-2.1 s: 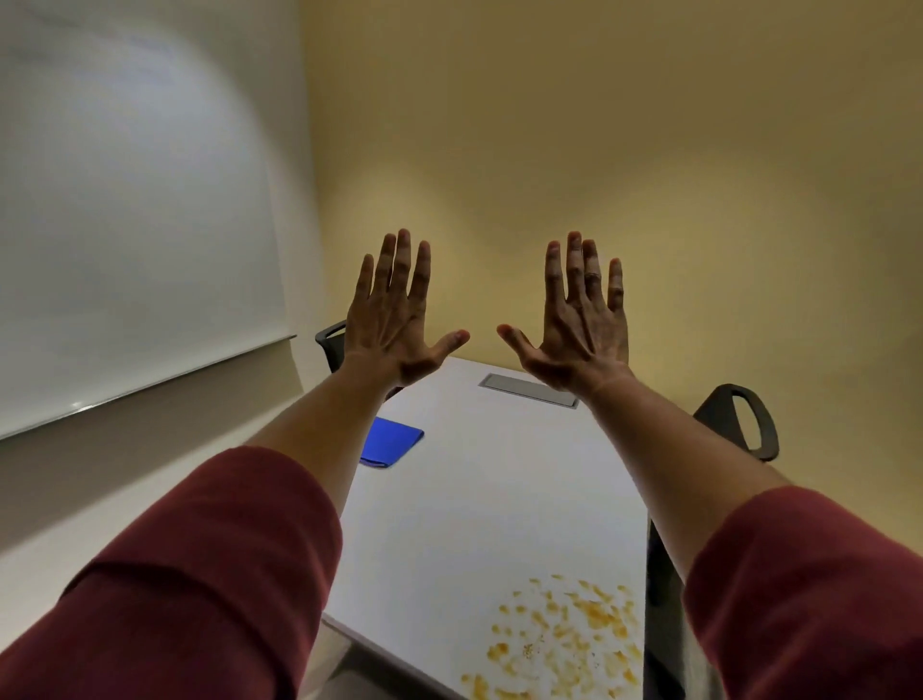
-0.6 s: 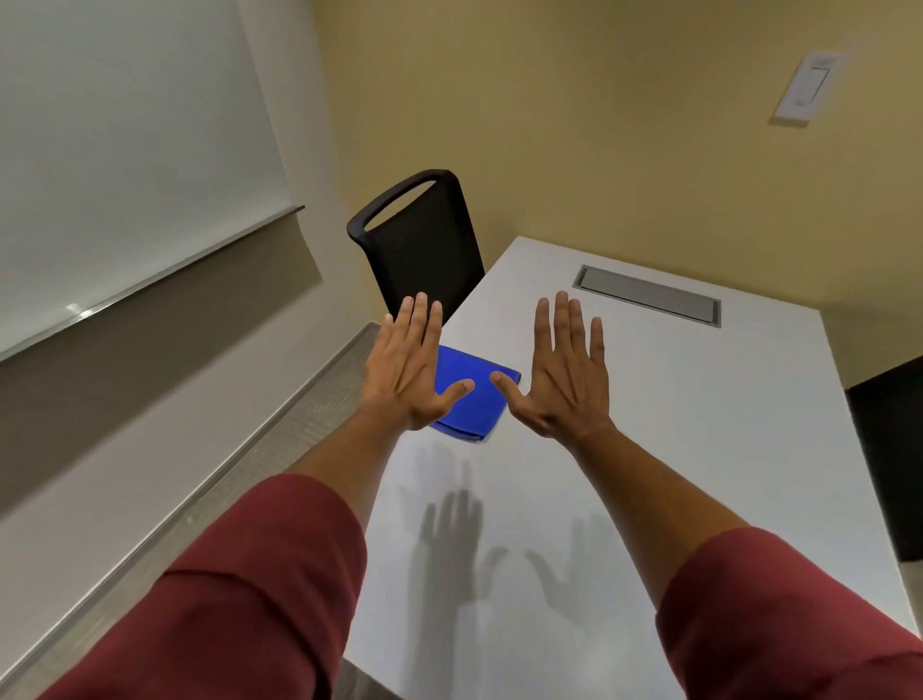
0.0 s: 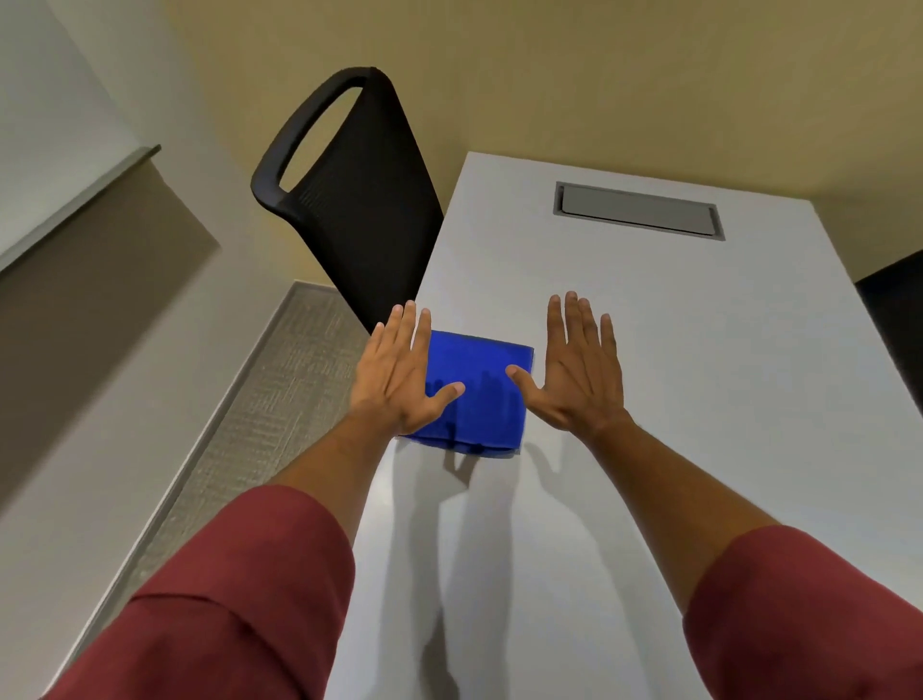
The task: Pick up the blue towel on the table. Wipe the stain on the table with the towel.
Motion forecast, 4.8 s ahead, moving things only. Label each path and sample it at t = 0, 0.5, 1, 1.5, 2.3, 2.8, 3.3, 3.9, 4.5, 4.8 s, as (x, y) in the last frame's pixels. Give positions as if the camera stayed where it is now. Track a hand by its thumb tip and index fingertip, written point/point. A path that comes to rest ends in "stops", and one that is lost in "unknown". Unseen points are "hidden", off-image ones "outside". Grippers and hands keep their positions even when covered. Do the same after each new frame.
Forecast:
blue towel: (467, 393) (467, 393) (465, 395) (467, 387) (604, 432) outside outside outside outside outside
left hand: (462, 379)/(420, 309) (435, 357)/(422, 326) (424, 335)/(425, 330) (420, 322)/(424, 323) (510, 350)/(519, 355) (862, 591)/(873, 608) outside outside outside (888, 666)/(889, 668)
right hand: (514, 365)/(558, 298) (522, 359)/(526, 340) (522, 356)/(523, 354) (534, 344)/(528, 344) (736, 395)/(724, 390) outside outside outside outside outside

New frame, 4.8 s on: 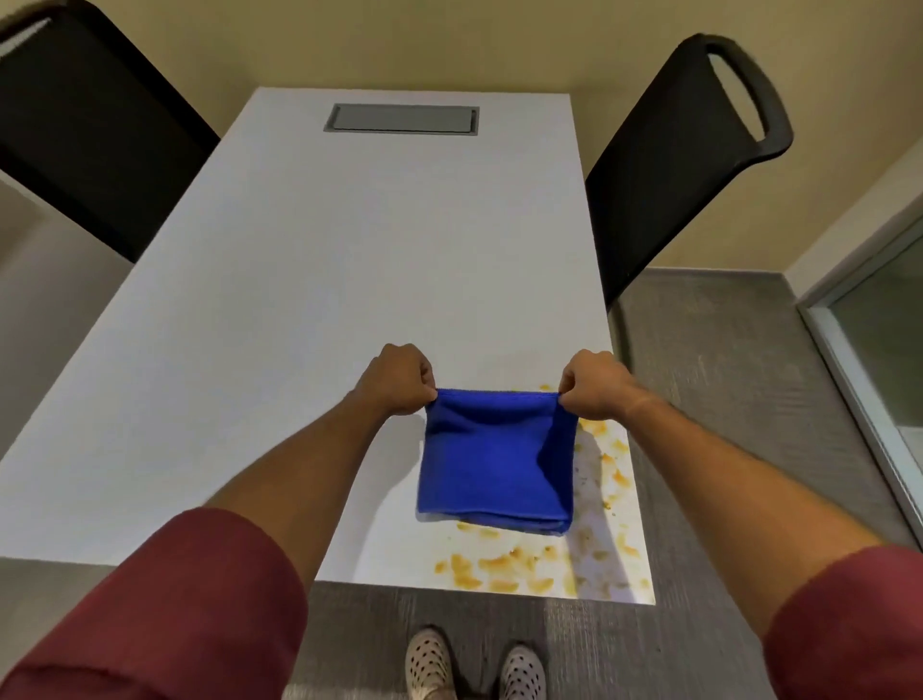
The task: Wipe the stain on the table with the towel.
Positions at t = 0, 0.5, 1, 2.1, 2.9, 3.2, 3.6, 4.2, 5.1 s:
blue towel: (498, 459) (497, 453) (501, 452) (580, 418) (575, 458) (559, 472) (519, 488) (505, 529) (611, 546)
left hand: (422, 395)/(427, 398) (422, 401)/(411, 370) (427, 412)/(420, 377) (436, 411)/(425, 372) (435, 414)/(424, 377) (426, 454)/(413, 413) (419, 468)/(408, 427) stops
right hand: (577, 402)/(566, 408) (516, 398)/(526, 371) (442, 434)/(463, 391) (550, 383)/(578, 355) (521, 438)/(543, 397) (495, 464)/(514, 417) (452, 493)/(465, 438) (438, 540)/(453, 483) (565, 536)/(580, 488)

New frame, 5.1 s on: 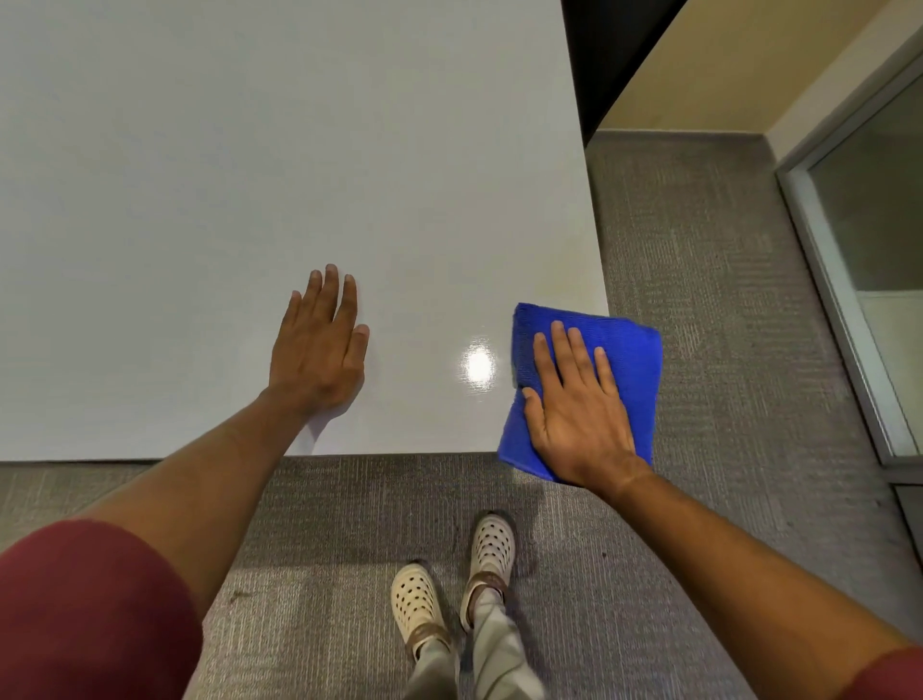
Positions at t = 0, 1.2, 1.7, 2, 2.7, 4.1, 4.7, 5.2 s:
blue towel: (583, 394) (563, 286) (561, 250) (565, 221) (569, 238) (558, 225) (560, 219) (573, 313)
left hand: (358, 324)/(343, 275) (392, 255)/(379, 210) (400, 241)/(382, 194) (404, 238)/(389, 188) (407, 235)/(391, 187) (407, 233)/(391, 191) (408, 233)/(391, 187) (392, 261)/(376, 221)
right hand: (532, 386)/(548, 334) (523, 282)/(545, 238) (538, 223)/(565, 186) (560, 177)/(593, 150) (566, 194)/(599, 168) (566, 201)/(591, 172) (560, 202)/(589, 172) (571, 300)/(603, 264)

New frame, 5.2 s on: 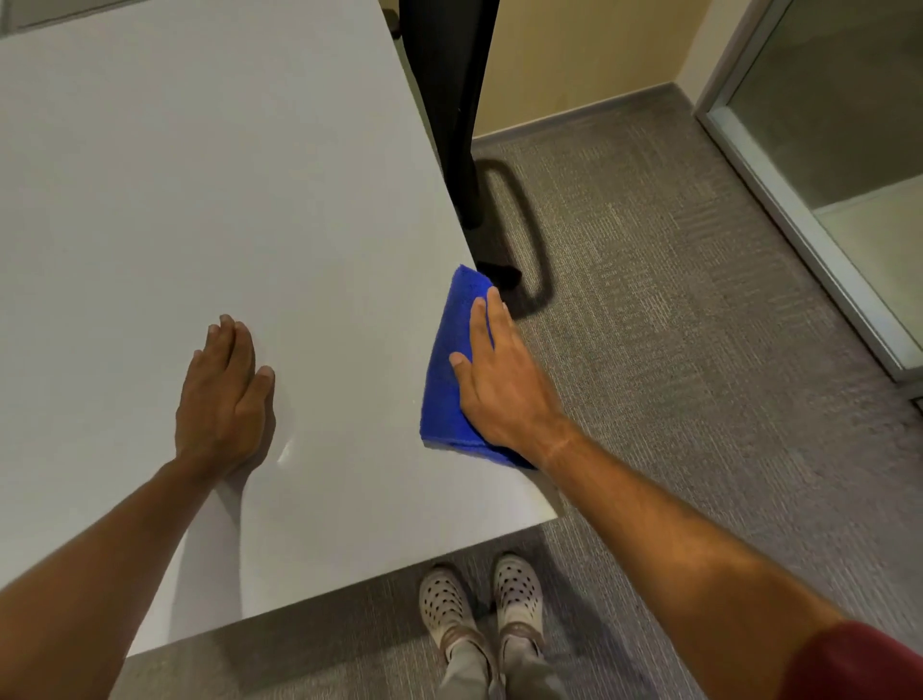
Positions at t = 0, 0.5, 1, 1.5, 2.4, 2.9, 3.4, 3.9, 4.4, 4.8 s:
blue towel: (470, 372) (472, 388) (485, 492) (470, 544) (480, 536) (393, 553) (472, 537) (397, 543) (470, 558) (472, 518)
left hand: (259, 374)/(237, 332) (251, 421)/(231, 378) (230, 520)/(212, 460) (234, 547)/(214, 489) (238, 548)/(209, 489) stops
right hand: (462, 360)/(489, 308) (464, 367)/(492, 317) (418, 494)/(430, 421) (411, 567)/(419, 473) (411, 563)/(419, 475) (313, 611)/(323, 511) (421, 562)/(431, 473) (376, 571)/(351, 512) (482, 572)/(517, 483) (500, 500)/(581, 502)

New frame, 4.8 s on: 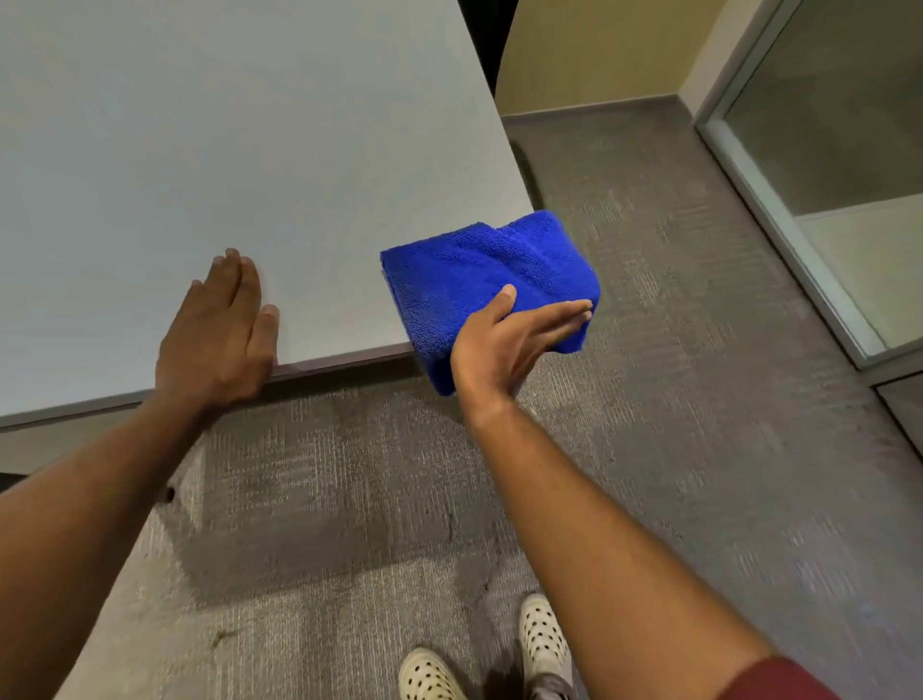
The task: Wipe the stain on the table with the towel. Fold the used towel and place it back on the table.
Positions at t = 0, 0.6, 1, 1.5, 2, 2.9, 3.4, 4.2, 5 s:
blue towel: (487, 293) (499, 270) (492, 266) (482, 252) (478, 187) (434, 259) (423, 263) (441, 275) (395, 156)
left hand: (269, 306)/(244, 259) (268, 307)/(245, 262) (268, 307)/(244, 260) (267, 307)/(242, 262) (267, 308)/(241, 262) (265, 308)/(242, 269) (281, 249)/(268, 232) (331, 205)/(338, 213) (245, 73)/(260, 86)
right hand: (513, 289)/(584, 307) (505, 278)/(562, 260) (530, 231)/(577, 228) (482, 227)/(538, 194) (487, 150)/(529, 136) (410, 229)/(488, 233) (460, 174)/(479, 159) (454, 178)/(454, 177) (456, 39)/(438, 50)

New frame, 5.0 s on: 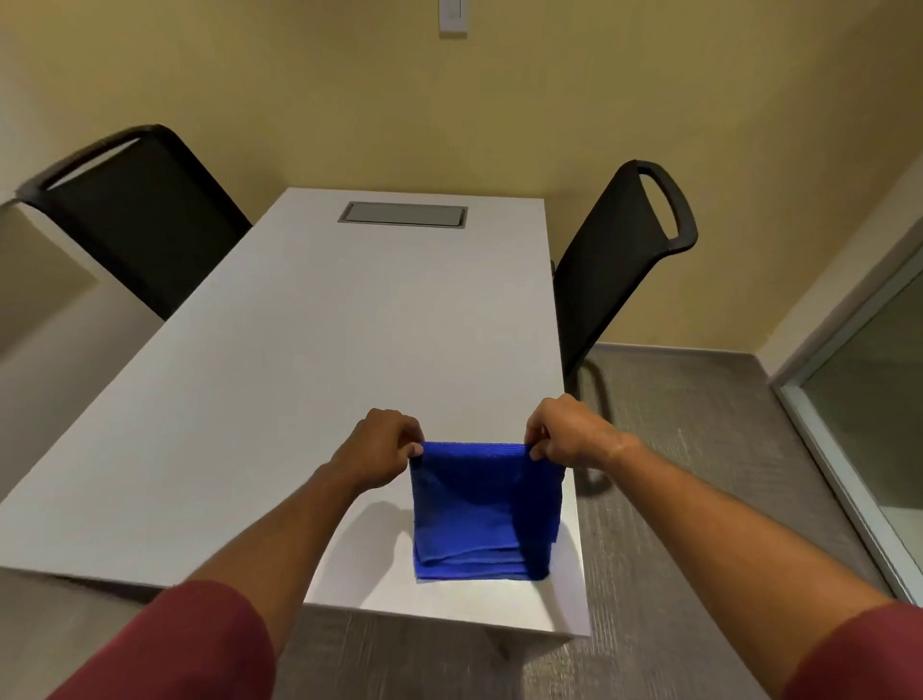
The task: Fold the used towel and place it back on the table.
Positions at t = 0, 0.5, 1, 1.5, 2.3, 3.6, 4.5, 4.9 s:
blue towel: (485, 509) (457, 397) (394, 354) (252, 316) outside (130, 278) (213, 327) (225, 329)
left hand: (414, 443)/(419, 446) (371, 349)/(372, 350) (270, 268)/(274, 276) (106, 218)/(109, 223) outside (92, 255)/(86, 255) (184, 283)/(186, 285) (203, 293)/(208, 286)
right hand: (538, 446)/(526, 444) (518, 339)/(504, 339) (468, 254)/(457, 255) (338, 195)/(332, 194) (97, 184)/(95, 180) (184, 254)/(178, 252) (261, 285)/(261, 288) (259, 287)/(263, 286)

